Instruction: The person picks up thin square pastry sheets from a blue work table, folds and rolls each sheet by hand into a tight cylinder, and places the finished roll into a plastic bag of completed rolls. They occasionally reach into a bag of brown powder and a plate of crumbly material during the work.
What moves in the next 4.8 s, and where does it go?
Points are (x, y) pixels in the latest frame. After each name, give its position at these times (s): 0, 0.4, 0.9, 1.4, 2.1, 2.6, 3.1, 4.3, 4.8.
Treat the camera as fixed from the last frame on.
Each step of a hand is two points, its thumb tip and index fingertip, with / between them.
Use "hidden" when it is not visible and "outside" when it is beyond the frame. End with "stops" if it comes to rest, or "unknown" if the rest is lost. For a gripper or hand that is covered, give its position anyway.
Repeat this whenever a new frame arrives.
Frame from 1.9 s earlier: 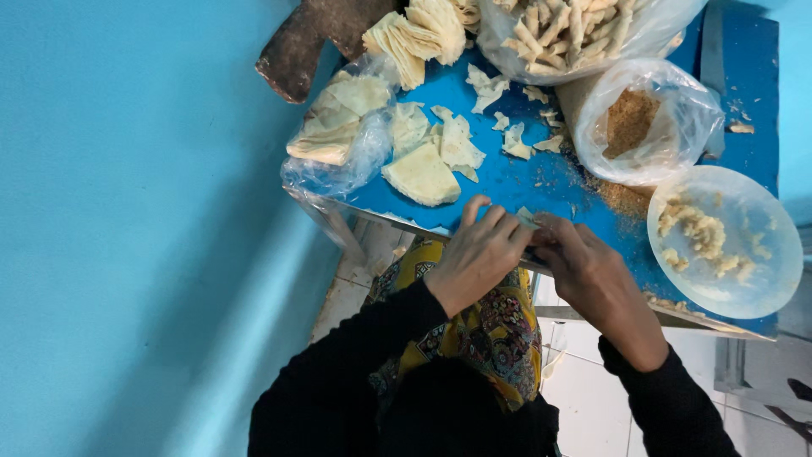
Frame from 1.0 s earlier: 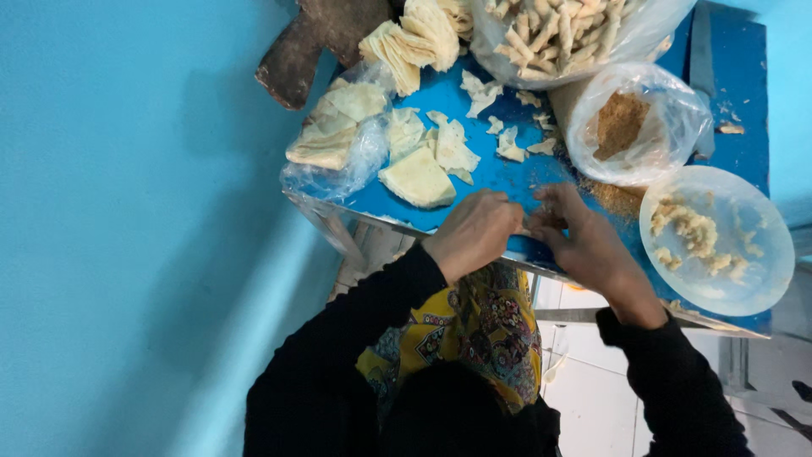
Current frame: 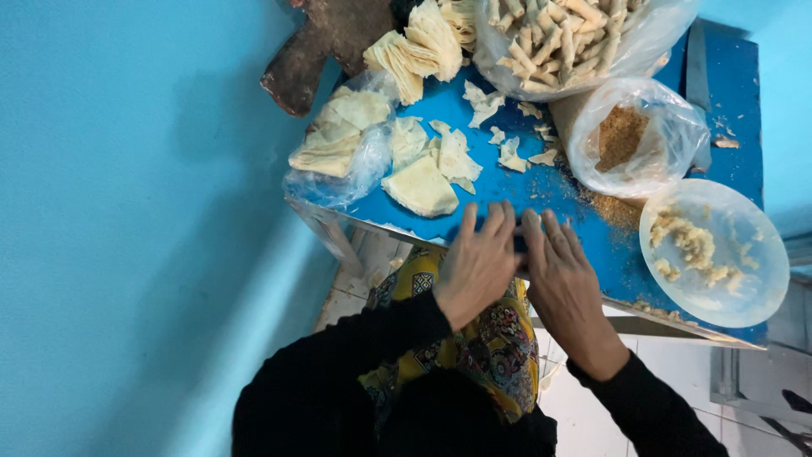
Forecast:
thin pale pastry sheet: (520, 241) (520, 223) hidden hidden hidden hidden hidden hidden hidden
thin pale pastry sheet: hidden hidden (427, 184) (419, 181) (502, 231) (502, 241) (502, 241) (516, 244) (514, 246)
left hand: (522, 256)/(498, 229) (462, 215)/(445, 173) (443, 211)/(399, 145) (427, 187)/(388, 138) (443, 207)/(438, 180) (606, 274)/(634, 255) (630, 277)/(650, 266) (495, 260)/(494, 255) (497, 264)/(494, 257)
right hand: (524, 254)/(531, 215) (527, 226)/(529, 186) (457, 183)/(448, 142) (436, 198)/(436, 150) (524, 260)/(522, 222) (718, 280)/(691, 243) (720, 267)/(691, 252) (540, 241)/(523, 209) (540, 245)/(518, 213)

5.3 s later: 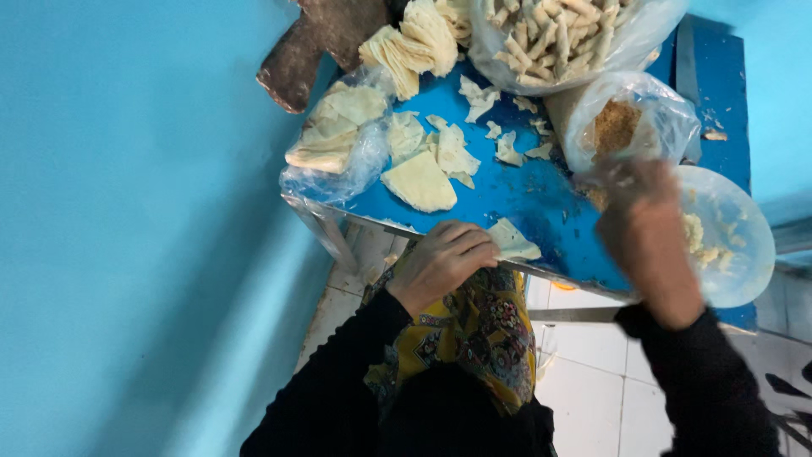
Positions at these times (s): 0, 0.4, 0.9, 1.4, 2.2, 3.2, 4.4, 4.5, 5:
left hand: (496, 264)/(494, 253) (509, 256)/(501, 248) (493, 262)/(492, 254) (486, 262)/(488, 254) (488, 260)/(488, 254) (488, 269)/(502, 253) (493, 230)/(494, 234) (494, 233)/(493, 226) (490, 238)/(492, 230)
right hand: (613, 201)/(581, 181) (577, 135)/(581, 115) (579, 138)/(581, 112) (593, 139)/(624, 112) (523, 273)/(523, 246) (538, 263)/(528, 240) (516, 239)/(515, 199) (520, 241)/(516, 206) (517, 238)/(528, 197)

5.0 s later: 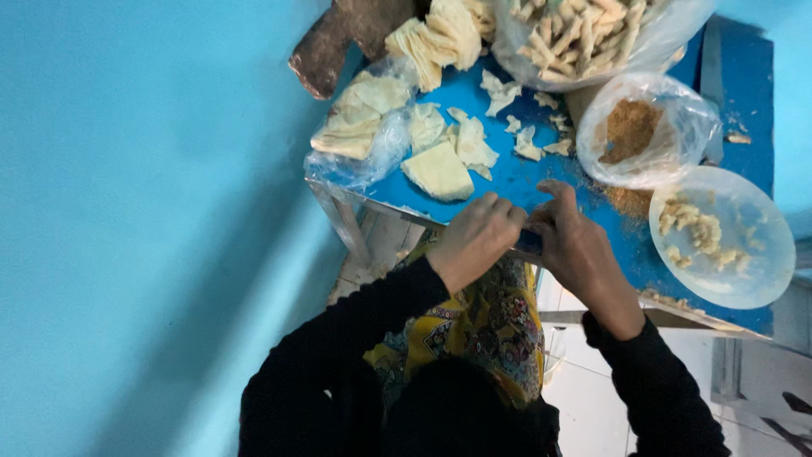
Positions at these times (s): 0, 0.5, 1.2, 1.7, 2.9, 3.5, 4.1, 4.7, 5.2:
thin pale pastry sheet: hidden hidden hidden (447, 172) (515, 215) (522, 210) (528, 220) (543, 225) (543, 225)
thin pale pastry sheet: hidden hidden hidden hidden hidden (505, 212) (493, 189) stops
left hand: (503, 230)/(505, 222) (502, 243)/(502, 236) (455, 188)/(462, 150) (423, 167)/(425, 131) (444, 166)/(435, 132) (515, 234)/(513, 210) (468, 183)/(468, 176) (519, 257)/(525, 240) (521, 256)/(526, 240)
right hand: (530, 230)/(543, 189) (534, 243)/(533, 211) (527, 230)/(529, 182) (489, 170)/(482, 113) (534, 232)/(530, 194) (536, 217)/(546, 187) (545, 238)/(549, 202) (735, 266)/(705, 232) (680, 250)/(673, 226)

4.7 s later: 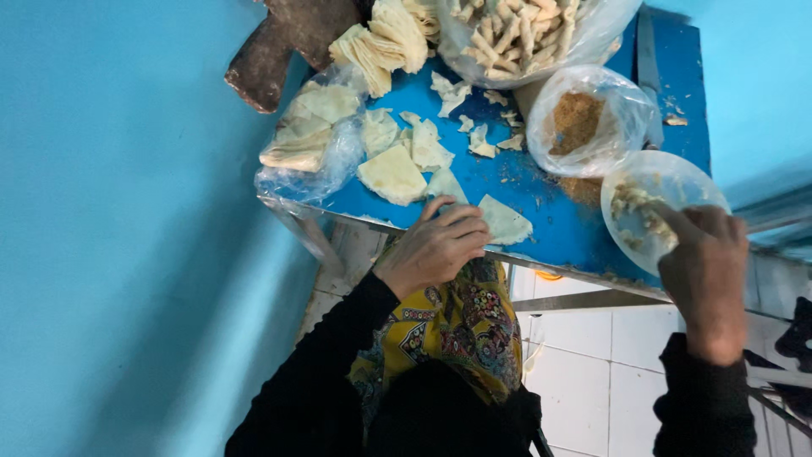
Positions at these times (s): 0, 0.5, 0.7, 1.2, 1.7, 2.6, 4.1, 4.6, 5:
left hand: (484, 255)/(487, 238) (486, 254)/(488, 238) (486, 251)/(490, 237) (487, 251)/(488, 238) (484, 252)/(489, 237) (482, 249)/(489, 239) (474, 229)/(466, 232) (488, 242)/(488, 237) (492, 246)/(495, 233)
right hand: (683, 243)/(653, 214) (634, 232)/(625, 210) (621, 245)/(614, 218) (631, 295)/(645, 244) (562, 231)/(533, 208) (541, 232)/(516, 216) (532, 222)/(531, 208) (530, 217)/(527, 189) (520, 229)/(517, 197)

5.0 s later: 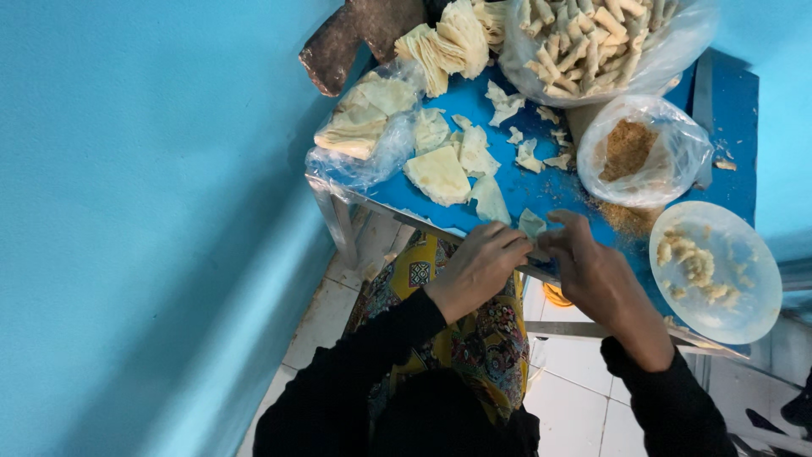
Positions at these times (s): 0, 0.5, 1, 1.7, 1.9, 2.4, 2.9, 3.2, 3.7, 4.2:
thin pale pastry sheet: (534, 235) (535, 231) (532, 228) (532, 232) (529, 235) (527, 218) hidden hidden hidden hidden
thin pale pastry sheet: (490, 199) (490, 199) (490, 199) (490, 199) (490, 199) (490, 199) (498, 198) (497, 187) (518, 204) (534, 245)
left hand: (522, 261)/(527, 249) (517, 237)/(523, 232) (520, 232)/(522, 225) (510, 243)/(516, 231) (507, 255)/(517, 241) (515, 227)/(514, 185) (480, 191)/(482, 189) (497, 182)/(490, 169) (512, 202)/(505, 183) (506, 249)/(512, 241)
right hand: (554, 248)/(556, 216) (533, 239)/(534, 197) (546, 232)/(546, 203) (540, 245)/(543, 214) (541, 257)/(546, 225) (549, 246)/(536, 181) (625, 92)/(632, 54) (488, 231)/(522, 144) (527, 205)/(556, 142) (584, 242)/(556, 217)

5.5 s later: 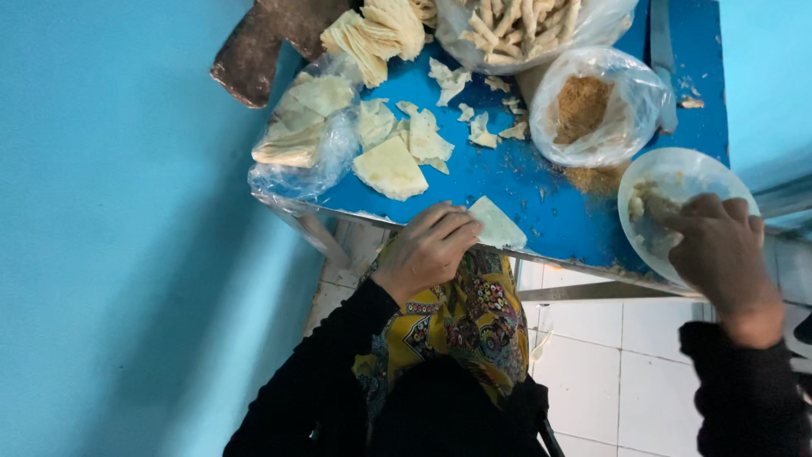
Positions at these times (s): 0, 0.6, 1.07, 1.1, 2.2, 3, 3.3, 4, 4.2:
thin pale pastry sheet: (495, 225) (497, 226) (491, 227) (490, 226) (485, 227) (482, 225) (479, 227) (469, 222) (479, 228)
right hand: (687, 238)/(659, 218) (647, 304)/(664, 256) (568, 234)/(547, 207) (553, 229)/(526, 204) (531, 229)/(507, 206) (548, 116)/(554, 85) (552, 107)/(559, 82) (509, 239)/(493, 224) (522, 238)/(529, 210)

